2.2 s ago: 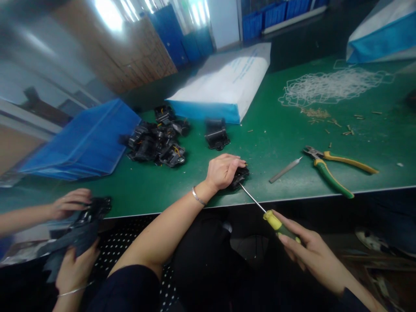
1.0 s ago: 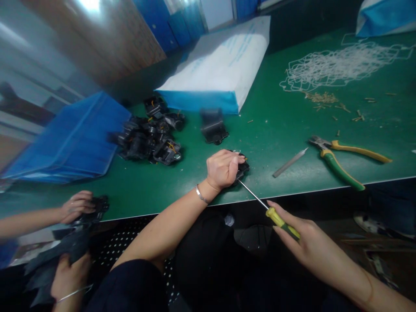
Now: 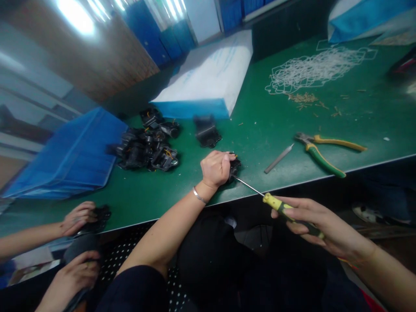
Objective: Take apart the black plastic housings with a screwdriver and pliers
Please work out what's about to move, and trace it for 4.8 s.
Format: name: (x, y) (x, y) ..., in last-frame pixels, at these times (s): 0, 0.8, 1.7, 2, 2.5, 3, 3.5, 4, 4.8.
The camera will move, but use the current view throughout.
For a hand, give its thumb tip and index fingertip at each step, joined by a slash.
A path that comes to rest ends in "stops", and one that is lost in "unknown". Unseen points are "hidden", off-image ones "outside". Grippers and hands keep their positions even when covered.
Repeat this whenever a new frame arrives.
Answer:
yellow and green screwdriver: (273, 202) (274, 200) (271, 203) (277, 192) (313, 183) (285, 215) (275, 219) stops
black plastic housing: (231, 169) (230, 169) (229, 168) (229, 168) (221, 181) (224, 184) (227, 182) stops
left hand: (227, 158)/(235, 160) (227, 158)/(235, 160) (225, 157)/(233, 158) (225, 155)/(232, 158) (227, 171)/(218, 153) (230, 163)/(230, 175) (230, 158)/(230, 172) stops
right hand: (284, 212)/(269, 201) (301, 200)/(281, 203) (292, 205)/(280, 220) (304, 206)/(288, 195) (320, 201)/(323, 188) (296, 224)/(284, 217) (283, 230)/(271, 224) (281, 229)/(276, 240) (285, 227)/(274, 224)

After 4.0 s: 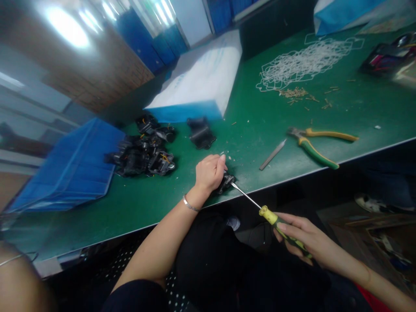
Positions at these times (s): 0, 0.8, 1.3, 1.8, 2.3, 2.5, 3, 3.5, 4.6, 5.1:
yellow and green screwdriver: (270, 216) (268, 214) (262, 210) (263, 206) (268, 205) (271, 200) (270, 202) (265, 208) (272, 194) (260, 149)
black plastic housing: (224, 181) (223, 182) (222, 180) (222, 179) (223, 178) (223, 178) (223, 178) (222, 177) (224, 177) (214, 175)
left hand: (224, 158)/(226, 171) (225, 159)/(225, 172) (225, 159)/(226, 171) (223, 156)/(224, 170) (222, 153)/(223, 168) (222, 154)/(223, 168) (222, 154)/(223, 168) (222, 154)/(223, 168) (217, 152)/(219, 164) (224, 181)/(219, 155)
right hand: (278, 224)/(273, 235) (281, 222)/(271, 219) (271, 220)/(261, 211) (269, 219)/(260, 197) (283, 216)/(268, 194) (299, 203)/(276, 195) (290, 212)/(282, 209) (280, 222)/(266, 200) (303, 208)/(289, 202) (266, 156)/(269, 144)

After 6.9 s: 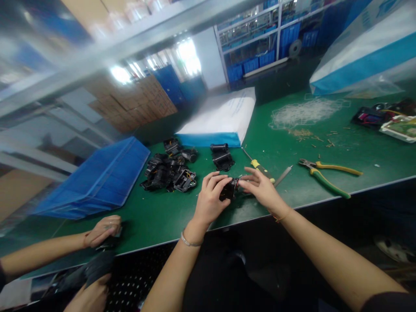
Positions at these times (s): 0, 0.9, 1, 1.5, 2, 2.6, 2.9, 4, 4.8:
black plastic housing: (229, 189) (215, 180) (216, 181) (216, 180) (217, 180) (215, 178) (212, 176) hidden (222, 175)
black plastic end ring: (239, 186) (233, 183) (232, 181) (233, 181) (236, 183) (243, 181) (232, 188) hidden hidden
left hand: (225, 196)/(232, 180) (206, 180)/(210, 176) (206, 181)/(210, 178) (206, 180)/(212, 177) (208, 179)/(213, 175) (206, 178)/(210, 173) (219, 183)/(207, 169) unknown
right hand: (242, 182)/(243, 172) (238, 181)/(233, 182) (238, 176)/(229, 187) (237, 181)/(234, 176) (233, 183)/(233, 177) (237, 188)/(238, 176) (232, 194)/(228, 191) (92, 153)/(114, 151) (256, 170)/(255, 160)

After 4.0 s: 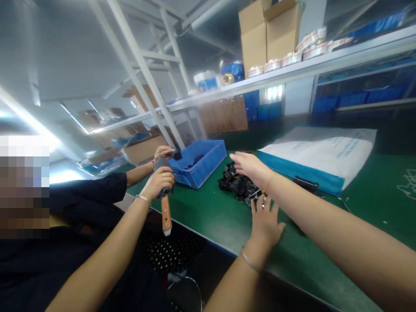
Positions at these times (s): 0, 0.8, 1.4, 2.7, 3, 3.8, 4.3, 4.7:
yellow and green screwdriver: hidden (368, 228) outside outside outside outside outside outside
black plastic housing: hidden (267, 205) (365, 266) (357, 268) stops
right hand: (231, 149)/(233, 151) (376, 240)/(372, 224) outside outside outside outside outside outside

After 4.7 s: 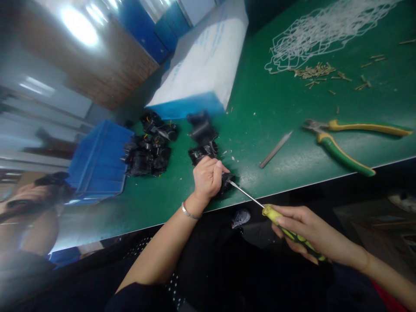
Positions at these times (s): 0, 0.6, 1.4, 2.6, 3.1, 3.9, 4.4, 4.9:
yellow and green screwdriver: (273, 215) (273, 213) (273, 216) (273, 209) (287, 192) (311, 198) (293, 215) (286, 227)
black plastic housing: (223, 182) (221, 183) (221, 185) (218, 185) (218, 186) (215, 196) (214, 194) (223, 192)
left hand: (220, 165)/(228, 174) (219, 164)/(227, 176) (219, 165)/(225, 176) (215, 164)/(221, 176) (216, 163)/(216, 173) (215, 178)/(200, 162) (209, 173)/(223, 182) (219, 185)/(231, 177)
right hand: (276, 219)/(272, 232) (278, 224)/(266, 199) (297, 230)/(273, 208) (285, 214)/(270, 198) (308, 203)/(285, 191) (312, 217)/(308, 190) (309, 236)/(291, 203) (304, 239)/(283, 217)

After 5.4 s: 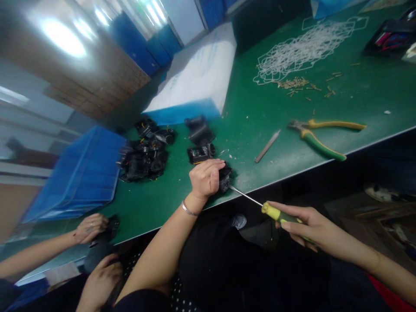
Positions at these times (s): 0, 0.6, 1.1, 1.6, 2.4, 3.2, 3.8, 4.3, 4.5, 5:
yellow and green screwdriver: (272, 211) (272, 210) (270, 209) (271, 207) (269, 209) (271, 206) (272, 204) stops
right hand: (283, 222)/(270, 203) (281, 221)/(269, 201) (280, 220)/(268, 200) (289, 211)/(272, 200) (272, 215)/(270, 223) (278, 220)/(265, 200) (291, 215)/(268, 196) (291, 208)/(268, 197) (291, 205)/(269, 196) (291, 204)/(271, 195)

